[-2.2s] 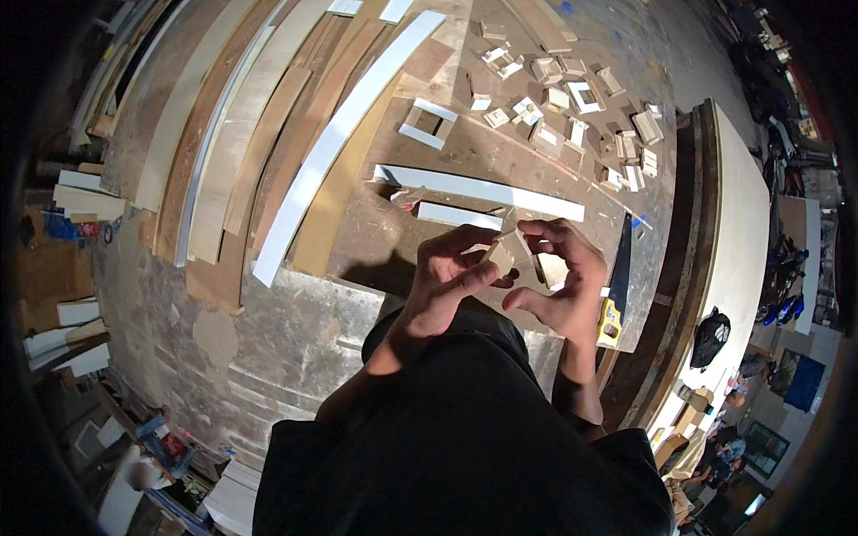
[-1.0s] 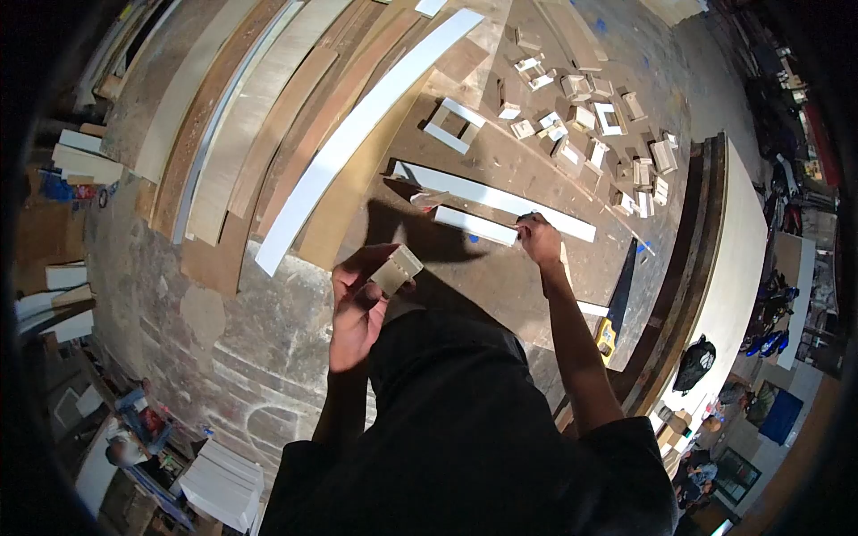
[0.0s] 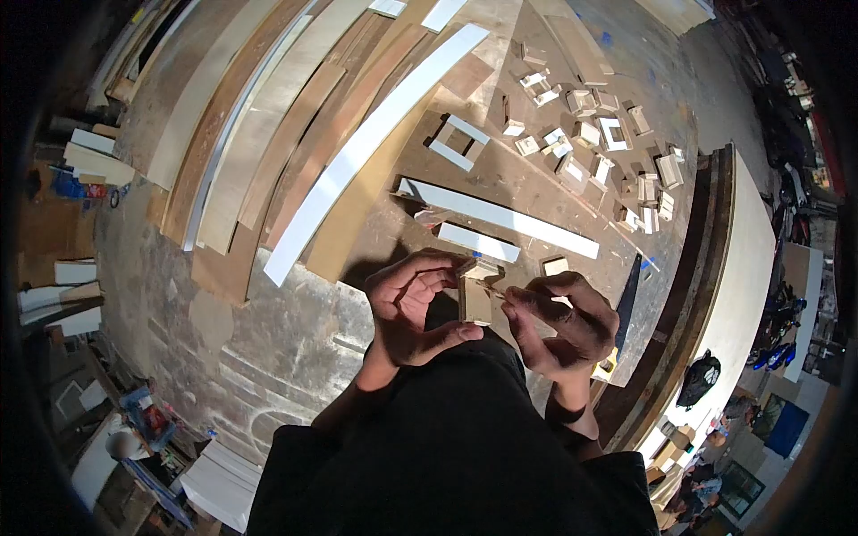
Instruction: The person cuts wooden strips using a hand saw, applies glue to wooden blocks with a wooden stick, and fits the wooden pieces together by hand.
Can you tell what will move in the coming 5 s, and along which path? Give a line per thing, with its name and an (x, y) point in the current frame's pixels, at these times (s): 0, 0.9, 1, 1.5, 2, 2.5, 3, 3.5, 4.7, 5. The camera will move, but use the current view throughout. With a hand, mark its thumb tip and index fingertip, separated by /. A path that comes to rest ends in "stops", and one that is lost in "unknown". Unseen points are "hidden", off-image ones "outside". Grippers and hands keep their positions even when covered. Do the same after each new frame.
small wooden block assembly: (476, 291) (483, 310) (483, 313) (480, 328) (484, 340) (492, 347) (499, 349) (494, 335) (442, 321) (447, 322)
thin wooden glue stick: (495, 293) (501, 311) (498, 315) (492, 330) (504, 330) (520, 335) (516, 331) (512, 328) (456, 324) (460, 323)
left hand: (477, 336)/(457, 259) (485, 354)/(461, 276) unknown
right hand: (512, 312)/(516, 288) (519, 328)/(524, 308) (516, 331)/(521, 311) (518, 343)/(520, 328) (523, 336)/(527, 324) (525, 339)/(537, 330) (515, 331)/(520, 320) (518, 331)/(527, 322) (470, 331)/(471, 322) (474, 328)/(476, 320)

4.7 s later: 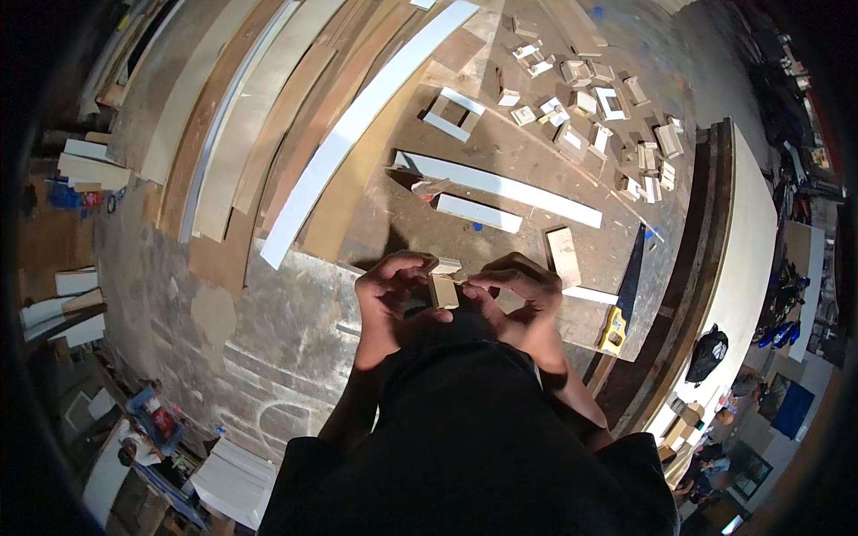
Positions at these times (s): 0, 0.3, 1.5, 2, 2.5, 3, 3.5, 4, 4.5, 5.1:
small wooden block assembly: (444, 283) (446, 284) (496, 263) (513, 262) (530, 275) (554, 293) (553, 299) (517, 284) (467, 255) (457, 248)
thin wooden glue stick: (459, 283) (458, 284) (505, 268) (530, 283) (550, 283) (553, 285) (561, 288) (525, 279) (511, 249) (470, 258)
left hand: (451, 321)/(422, 260) (453, 322)/(430, 261) (497, 294)/(487, 239) (517, 293)/(519, 231) (536, 307)/(535, 247) (567, 316)/(565, 271) (570, 327)/(566, 282) (530, 311)/(520, 266) (471, 275)/(459, 246) (465, 261)/(451, 234)
right hand: (474, 290)/(474, 278) (478, 288)/(480, 277) (528, 273)/(535, 266) (561, 284)/(571, 276) (579, 287)/(589, 280) (585, 291)/(593, 284) (588, 300)/(596, 294) (550, 285)/(555, 279) (517, 259)/(523, 252) (464, 268)/(467, 250)

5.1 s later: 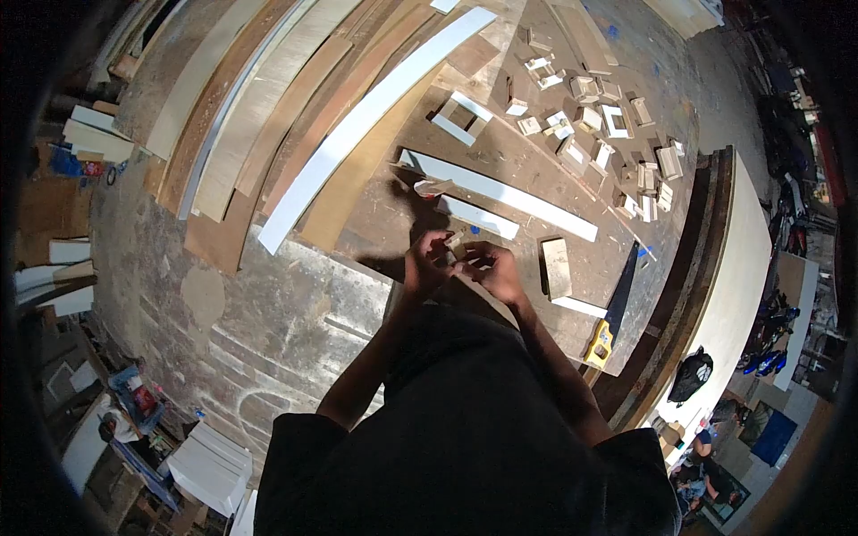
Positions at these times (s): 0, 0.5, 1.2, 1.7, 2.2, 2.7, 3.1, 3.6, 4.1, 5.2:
thin wooden glue stick: (465, 260) (470, 256) (493, 259) (508, 260) stops
hand saw with yellow handle: (617, 308) (617, 308) (617, 308) (617, 308) (617, 308) (614, 301) (606, 295) (623, 305) (632, 322) (630, 336)
short narrow white wooden strip: (581, 307) (581, 307) (581, 307) (581, 307) (581, 307) (581, 307) (582, 311) (589, 319) (567, 337) (552, 298)
left hand: (461, 262)/(450, 234) (463, 265)/(454, 233) (453, 267)/(448, 240) (456, 269)/(442, 253) (491, 318)/(480, 314) (598, 331)/(601, 315) (600, 319)/(605, 309) (603, 327)/(604, 315) (575, 349)/(584, 337) (553, 306)/(553, 314)
right hand: (460, 268)/(464, 251) (461, 252)/(467, 238) (466, 257)/(470, 244) (536, 280)/(540, 270) (596, 323)/(602, 311) (601, 360)/(605, 350) (597, 361)/(595, 350) (619, 364)/(625, 356) (625, 379)/(630, 375) (624, 396)/(615, 391)

